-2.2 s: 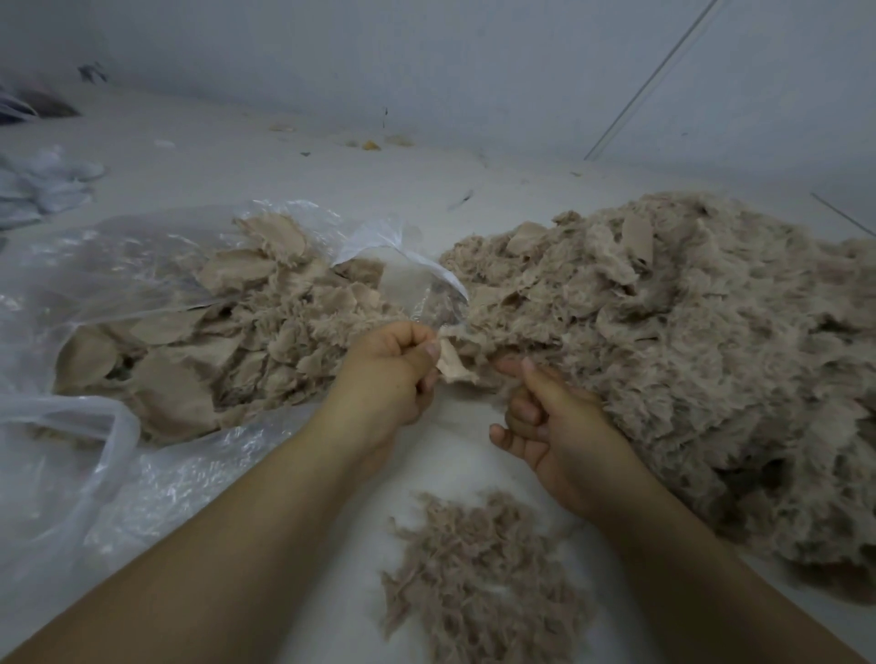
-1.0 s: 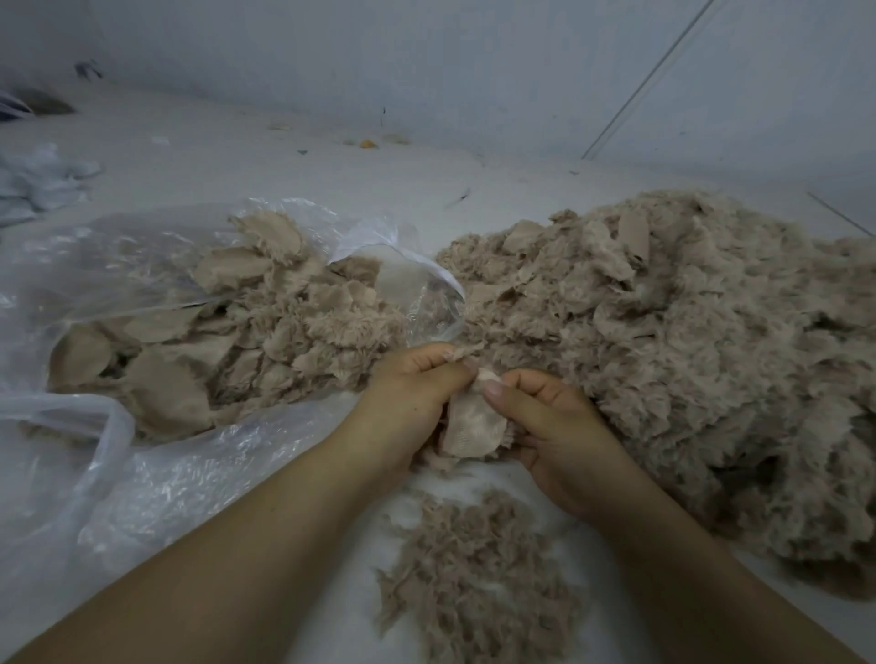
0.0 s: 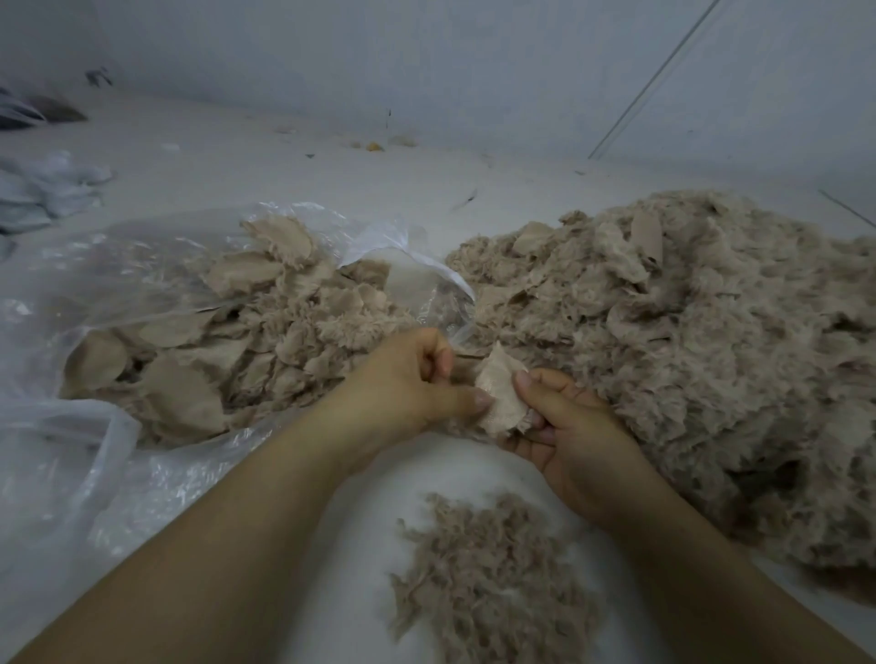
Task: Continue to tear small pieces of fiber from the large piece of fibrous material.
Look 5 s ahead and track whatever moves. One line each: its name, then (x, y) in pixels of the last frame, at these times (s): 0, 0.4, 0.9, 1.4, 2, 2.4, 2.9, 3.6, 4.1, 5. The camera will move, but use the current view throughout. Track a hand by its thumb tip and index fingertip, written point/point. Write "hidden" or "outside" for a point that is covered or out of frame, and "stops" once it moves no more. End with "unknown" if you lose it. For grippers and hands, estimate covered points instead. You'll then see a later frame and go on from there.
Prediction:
beige fibrous scrap: (501, 393) (496, 395) (506, 401) (488, 422) (490, 411) (469, 380) (451, 359) (420, 342) hidden hidden
left hand: (482, 409)/(452, 384) (476, 442)/(455, 459) (473, 508)/(473, 517) (508, 424)/(470, 387) (480, 371)/(472, 403) (450, 346)/(446, 371) (427, 329)/(423, 353) (388, 311)/(396, 313) (343, 360)/(350, 364) (444, 365)/(451, 368)
right hand: (511, 373)/(499, 384) (514, 372)/(510, 392) (506, 385)/(489, 387) (494, 399)/(496, 410) (505, 388)/(503, 394) (510, 375)/(505, 390) (506, 385)/(510, 394) (502, 389)/(508, 394) (500, 390)/(499, 390) (511, 373)/(503, 389)

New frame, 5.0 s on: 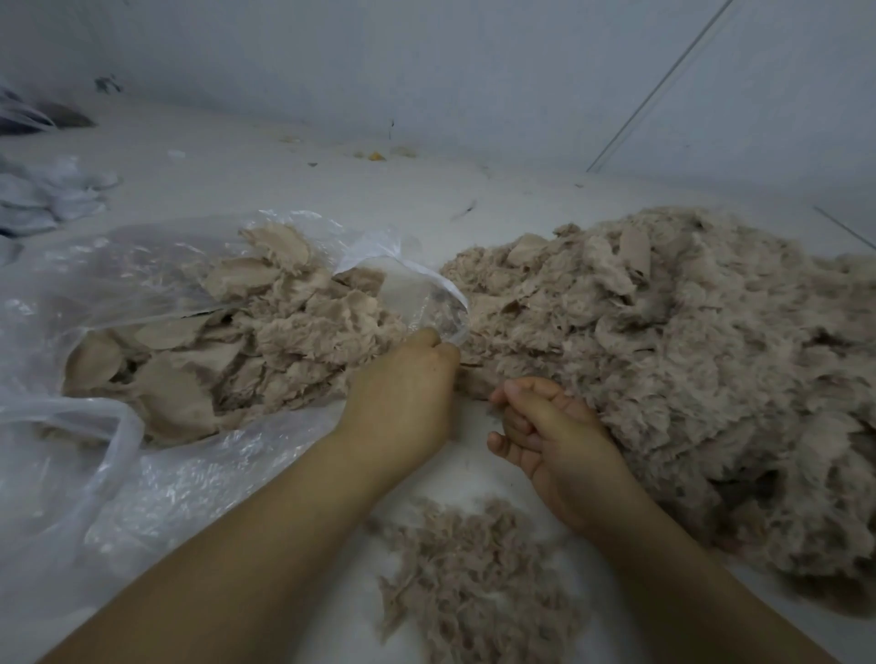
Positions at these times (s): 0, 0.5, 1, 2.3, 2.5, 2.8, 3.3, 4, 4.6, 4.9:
beige fibrous scrap: hidden (484, 385) (467, 381) (461, 380) (458, 373) (420, 348) (459, 404) (480, 401) (487, 424) (493, 423)
left hand: (438, 372)/(444, 375) (474, 403)/(478, 408) (443, 399)/(441, 378) (470, 371)/(452, 346) (466, 365)/(446, 341) (432, 346)/(412, 332) (483, 393)/(458, 378) (477, 384)/(477, 367) (472, 365)/(482, 392) (483, 366)/(472, 402)
right hand: (502, 381)/(493, 396) (510, 374)/(490, 355) (502, 381)/(494, 366) (476, 407)/(466, 396) (477, 404)/(476, 408) (495, 389)/(504, 395) (496, 388)/(489, 369) (493, 391)/(486, 403) (481, 392)/(486, 426) (492, 392)/(487, 418)

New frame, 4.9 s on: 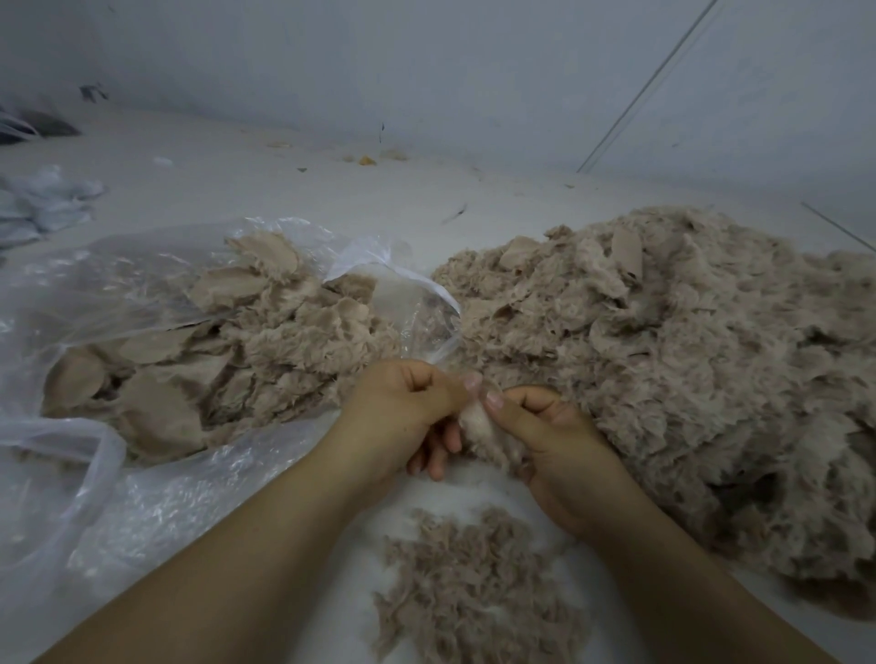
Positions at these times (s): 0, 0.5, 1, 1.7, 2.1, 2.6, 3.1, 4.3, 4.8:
beige fibrous scrap: (489, 431) (494, 427) (502, 416) (481, 404) (484, 393) (495, 406) (497, 408) (473, 378) (350, 321)
left hand: (477, 373)/(467, 410) (472, 384)/(455, 412) (500, 476)/(503, 511) (451, 376)/(455, 401) (489, 407)/(464, 431) (486, 415)/(467, 432) (478, 409)/(465, 390) (431, 357)/(449, 353) (424, 367)/(408, 365)
right hand: (486, 399)/(482, 426) (498, 388)/(475, 416) (509, 377)/(475, 398) (503, 386)/(479, 396) (503, 385)/(494, 400) (490, 400)/(476, 387) (499, 385)/(470, 388) (510, 377)/(485, 400) (518, 374)/(490, 405)

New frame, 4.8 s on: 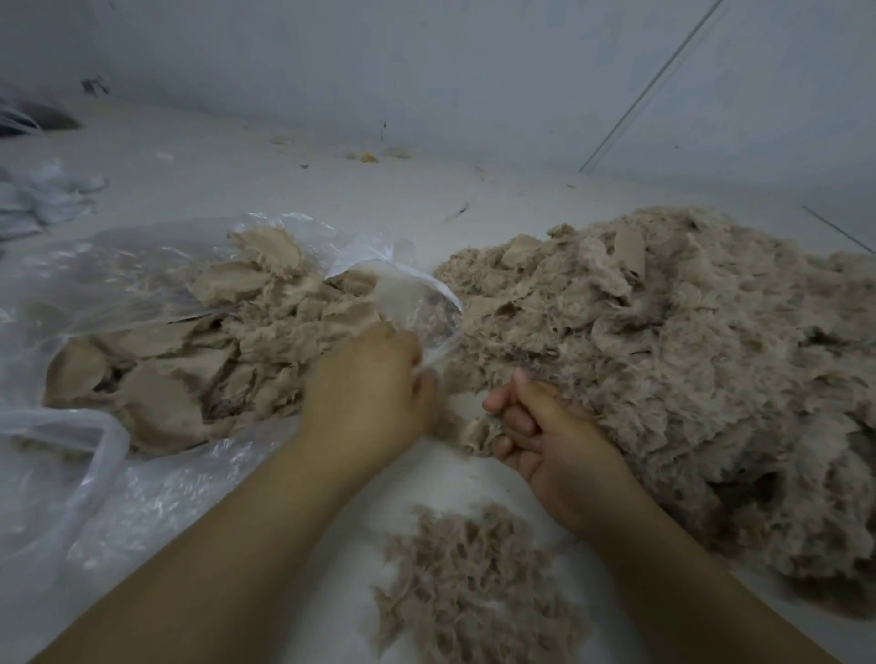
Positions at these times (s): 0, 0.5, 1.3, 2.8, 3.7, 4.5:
beige fibrous scrap: (468, 426) (479, 431) (494, 415) (484, 413) (476, 438) (482, 428)
left hand: (425, 364)/(408, 361) (458, 443)/(467, 419) (486, 430)/(471, 448) (475, 362)/(466, 407) (480, 388)/(483, 391) (458, 368)/(458, 386)
right hand: (519, 372)/(491, 403) (497, 386)/(483, 380) (491, 401)/(492, 390) (492, 390)/(484, 415) (481, 394)/(467, 403) (496, 391)/(465, 407)

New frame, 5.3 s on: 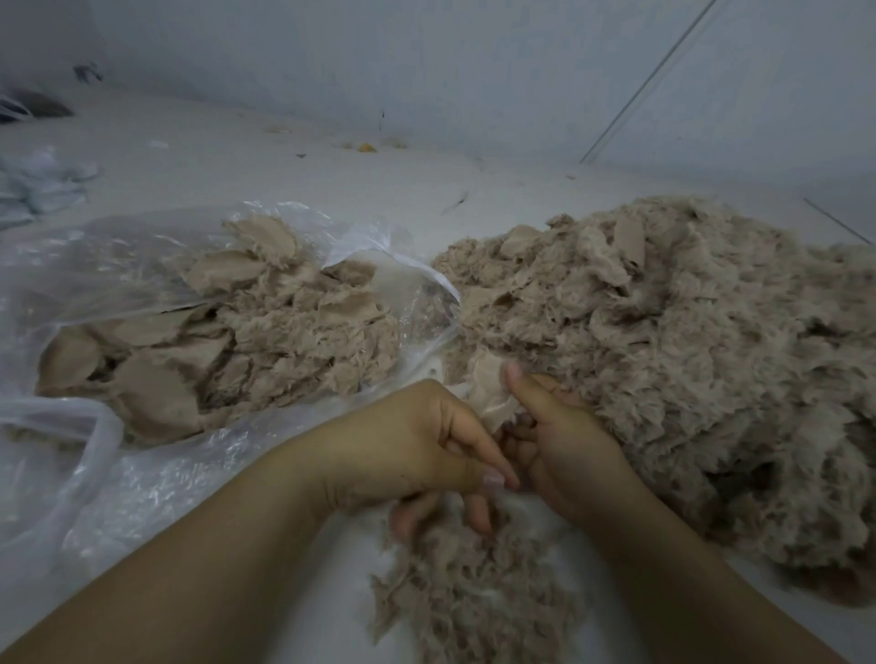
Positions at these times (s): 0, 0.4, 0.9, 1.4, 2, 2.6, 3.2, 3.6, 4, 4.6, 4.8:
beige fibrous scrap: (491, 387) (485, 402) hidden hidden (356, 318) stops
beige fibrous scrap: hidden hidden hidden hidden hidden (467, 372) (484, 404) (479, 409) (487, 423) (471, 424) (469, 417)
left hand: (499, 479)/(505, 489) (484, 393)/(486, 343) (338, 327)/(329, 337) (358, 350)/(351, 320) (444, 373)/(450, 366) (450, 360)/(457, 371) (472, 416)/(486, 413) (485, 378)/(479, 397) (498, 416)/(494, 428) (480, 397)/(478, 419) (470, 378)/(464, 418)
right hand: (503, 363)/(487, 384) (500, 368)/(462, 382) (490, 383)/(485, 401) (487, 381)/(483, 395) (488, 383)/(487, 390) (488, 383)/(483, 370) (495, 377)/(479, 383) (480, 399)/(482, 401) (497, 374)/(473, 389) (489, 380)/(472, 395) (479, 398)/(491, 401)

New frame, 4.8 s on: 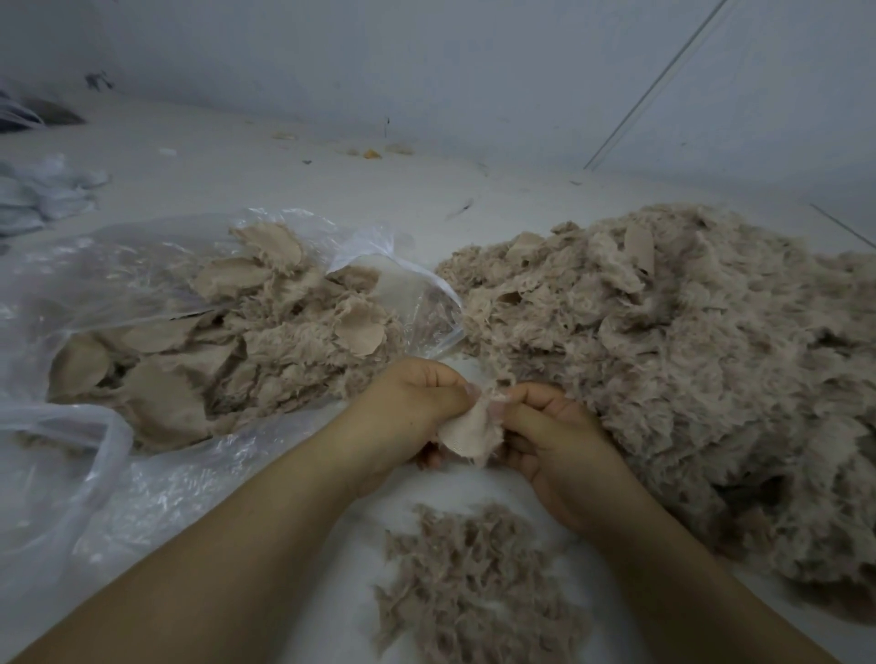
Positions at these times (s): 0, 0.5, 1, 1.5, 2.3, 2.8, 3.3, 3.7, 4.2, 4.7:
beige fibrous scrap: (474, 426) (470, 431) (472, 421) (472, 404) (381, 354) (327, 324) stops
beige fibrous scrap: hidden hidden hidden hidden hidden hidden hidden hidden (479, 421) (468, 405)
left hand: (475, 386)/(469, 427) (478, 371)/(479, 396) (497, 353)/(479, 401) (463, 354)/(466, 397) (317, 355)/(316, 355) (455, 388)/(480, 379) (508, 280)/(519, 265) (462, 372)/(469, 385) (454, 403)/(476, 413) (459, 360)/(466, 397)
right hand: (484, 406)/(496, 410) (480, 413)/(495, 419) (484, 401)/(490, 405) (485, 405)/(493, 412) (492, 395)/(488, 405) (492, 395)/(488, 402) (493, 395)/(489, 403) (537, 360)/(489, 400) (544, 352)/(532, 414) (489, 400)/(488, 405)

